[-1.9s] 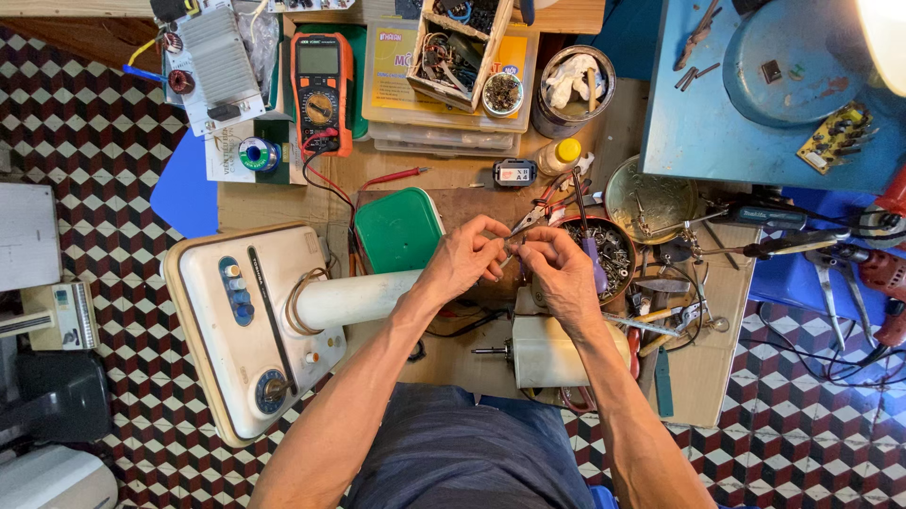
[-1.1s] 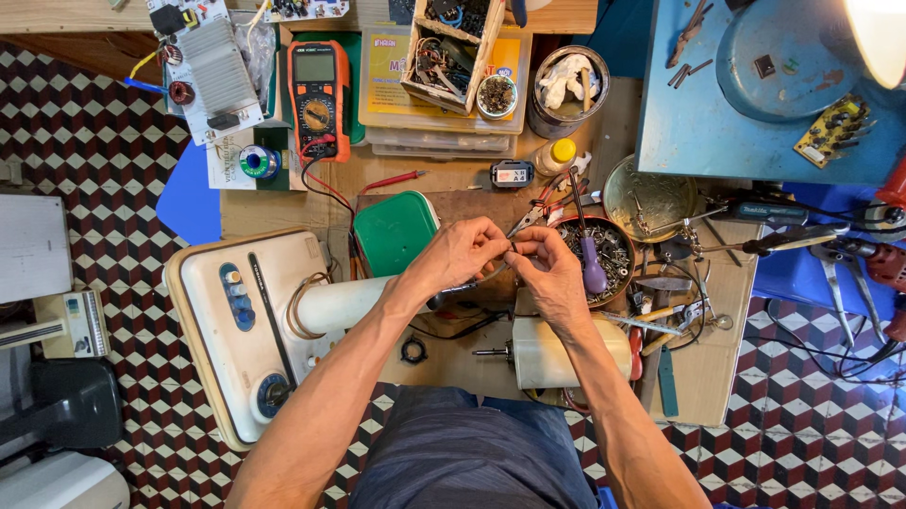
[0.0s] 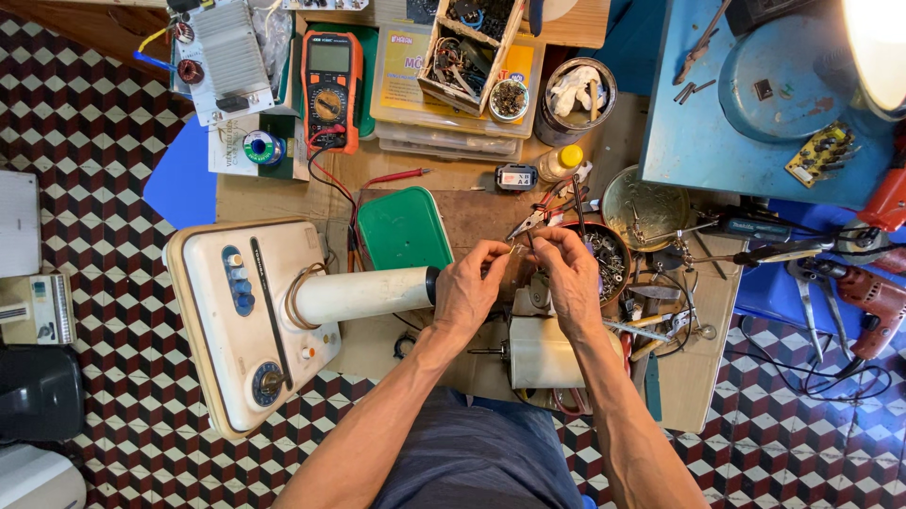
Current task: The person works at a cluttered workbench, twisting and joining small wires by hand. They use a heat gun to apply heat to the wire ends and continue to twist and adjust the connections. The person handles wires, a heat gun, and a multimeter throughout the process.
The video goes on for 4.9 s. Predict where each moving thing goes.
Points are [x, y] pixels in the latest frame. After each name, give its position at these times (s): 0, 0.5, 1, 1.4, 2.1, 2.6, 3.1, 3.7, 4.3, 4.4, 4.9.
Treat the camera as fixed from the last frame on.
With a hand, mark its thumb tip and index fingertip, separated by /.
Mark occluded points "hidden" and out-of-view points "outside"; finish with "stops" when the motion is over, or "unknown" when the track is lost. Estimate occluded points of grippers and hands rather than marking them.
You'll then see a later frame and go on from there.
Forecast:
thin bare wire: [514, 247] [518, 250] [513, 251] [507, 256] [514, 256] [527, 275] [524, 286] [523, 286] [524, 290] [524, 279] [500, 247]
white-sleeved motor lead wires: [531, 243] [535, 236] [542, 237] hidden hidden [546, 241] [542, 239] [542, 239] [542, 239] [542, 239] [543, 213]
left hand: [504, 258]/[502, 250] [508, 261]/[504, 253] [503, 264]/[500, 248] [503, 263]/[498, 255] [508, 261]/[509, 259] [518, 278]/[515, 273] [517, 287]/[516, 283] [518, 289]/[516, 283] [518, 292]/[515, 283] [517, 283]/[512, 275] [498, 245]/[493, 246]
right hand: [541, 241]/[537, 236] [550, 231]/[539, 228] [559, 255]/[556, 243] [516, 261]/[522, 239] [523, 256]/[530, 235] [538, 286]/[540, 261] [535, 295]/[536, 291] [534, 302]/[529, 283] [531, 293]/[531, 302] [535, 275]/[530, 285] [525, 211]/[547, 189]

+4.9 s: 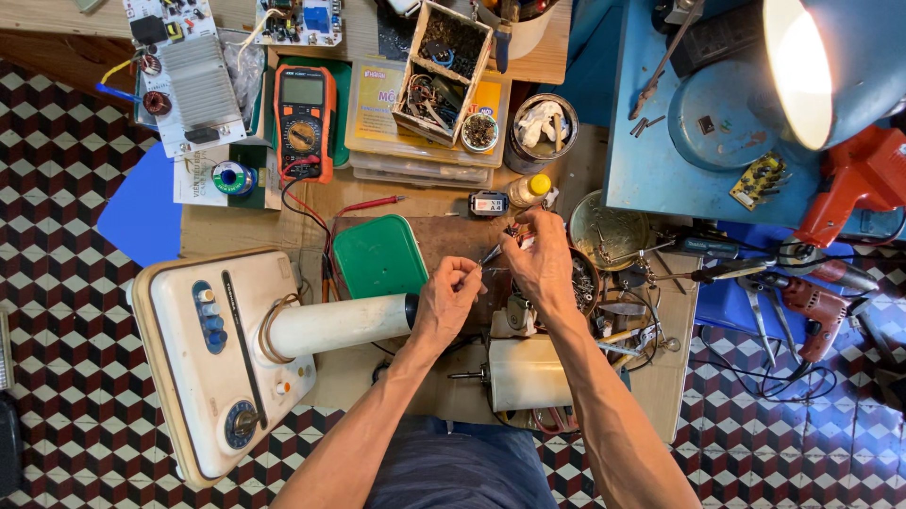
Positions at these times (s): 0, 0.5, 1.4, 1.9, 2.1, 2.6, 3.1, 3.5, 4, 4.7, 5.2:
white-sleeved motor lead wires: [522, 240] [519, 236] [514, 238] [512, 276] [512, 278] [513, 280] [512, 279] hidden hidden hidden hidden
left hand: [480, 272]/[474, 272] [482, 271]/[477, 274] [482, 275]/[478, 275] [487, 277]/[487, 273] [488, 277]/[489, 273] [491, 278]/[493, 274] stops
right hand: [504, 238]/[524, 218] [514, 236]/[520, 227] [516, 243]/[518, 235] [514, 276]/[514, 274] [513, 279]/[512, 272] [510, 282]/[509, 275] [508, 282]/[506, 270] [498, 269]/[496, 260] [506, 280]/[507, 278] stops

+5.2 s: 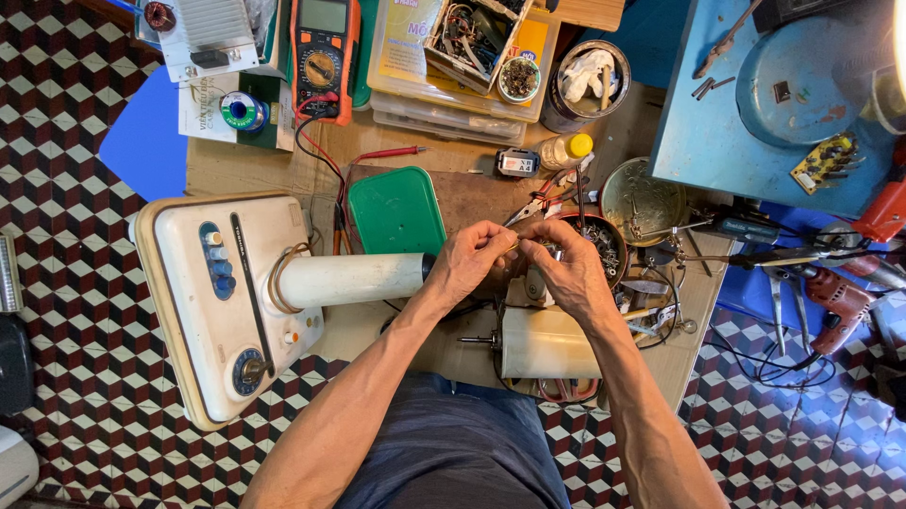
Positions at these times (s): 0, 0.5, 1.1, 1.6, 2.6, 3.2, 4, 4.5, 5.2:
left hand: [512, 235]/[513, 242] [513, 237]/[513, 244] [513, 236]/[510, 244] [512, 253]/[502, 239] [514, 248]/[507, 236] [510, 253]/[511, 249] [513, 250]/[511, 245] [509, 232]/[510, 248] [516, 251]/[510, 241]

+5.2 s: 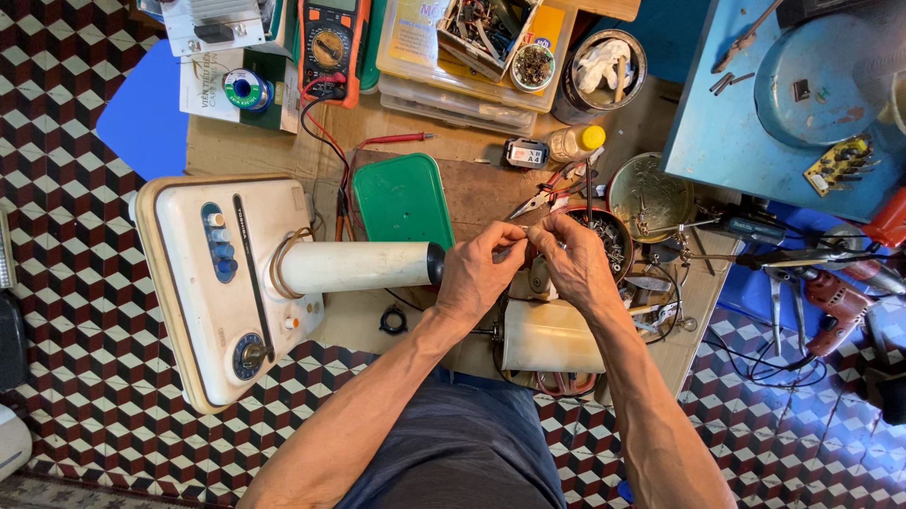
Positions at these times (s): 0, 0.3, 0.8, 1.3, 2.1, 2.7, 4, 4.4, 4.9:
left hand: [524, 245]/[518, 235] [525, 244]/[521, 234] [524, 240]/[522, 237] [522, 239]/[520, 238] [524, 238]/[524, 244] [526, 244]/[522, 248] stops
right hand: [535, 229]/[537, 239] [534, 231]/[537, 241] [532, 236]/[541, 233] [534, 247]/[540, 235] [541, 252]/[538, 237] [543, 244]/[540, 245] [539, 258]/[541, 247] [535, 255]/[538, 239] [542, 254]/[539, 260]

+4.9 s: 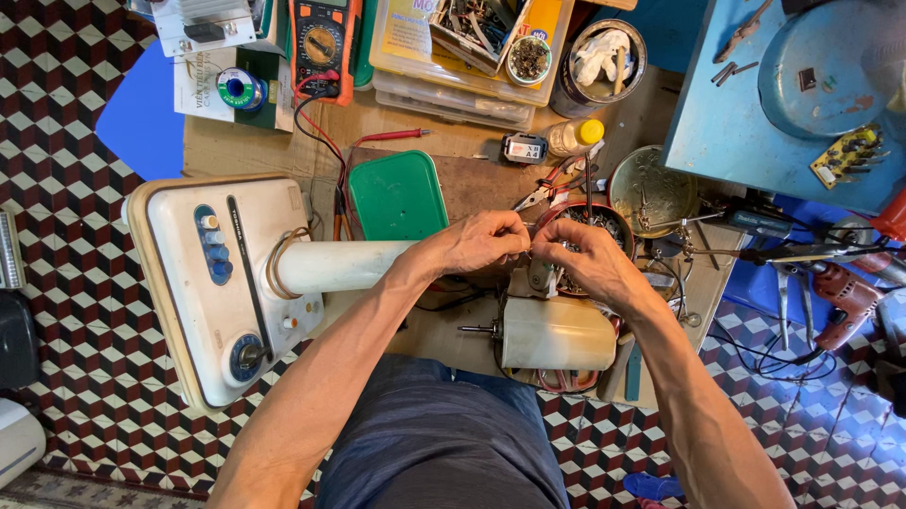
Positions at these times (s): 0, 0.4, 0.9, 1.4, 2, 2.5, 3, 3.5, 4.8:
left hand: [525, 245]/[521, 249] [526, 245]/[521, 250] [524, 240]/[519, 224] [527, 240]/[523, 229] [520, 238]/[519, 237] [516, 232]/[513, 224] [530, 243]/[523, 234] [527, 239]/[527, 245] [518, 246]/[511, 234]
right hand: [541, 248]/[538, 254] [541, 241]/[537, 250] [542, 237]/[539, 244] [540, 232]/[536, 242] [539, 237]/[546, 232] [540, 235]/[543, 234] [541, 235]/[548, 238] [539, 241]/[545, 234] [535, 237]/[541, 232]

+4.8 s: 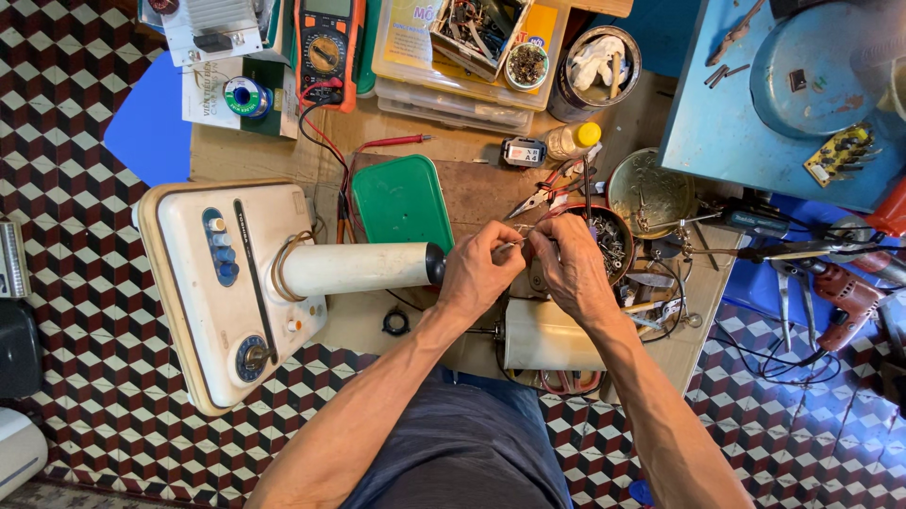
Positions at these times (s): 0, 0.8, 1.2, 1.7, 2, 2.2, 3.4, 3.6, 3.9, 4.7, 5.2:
red heat gun: [890, 213] [890, 213] [890, 213] [890, 213] [890, 213] outside outside outside outside [876, 300] [894, 297]
thin bare wire: [522, 233] [520, 235] [520, 237] [522, 220] [503, 225] [487, 217] [518, 226] [514, 225] [512, 223] [459, 209] [484, 223]
left hand: [519, 248]/[511, 236] [509, 245]/[503, 239] [509, 247]/[502, 238] [504, 235]/[498, 224] [486, 235]/[479, 225] [474, 230]/[466, 219] [504, 246]/[491, 234] [502, 243]/[490, 233] [501, 242]/[489, 233] [446, 231]/[430, 224] [471, 241]/[460, 235]
right hand: [534, 239]/[541, 234] [541, 232]/[538, 220] [607, 266]/[615, 242] [657, 360]/[658, 341] [889, 290]/[864, 285] outside/[889, 217] outside outside outside [770, 256]/[758, 254] [779, 261]/[763, 252]

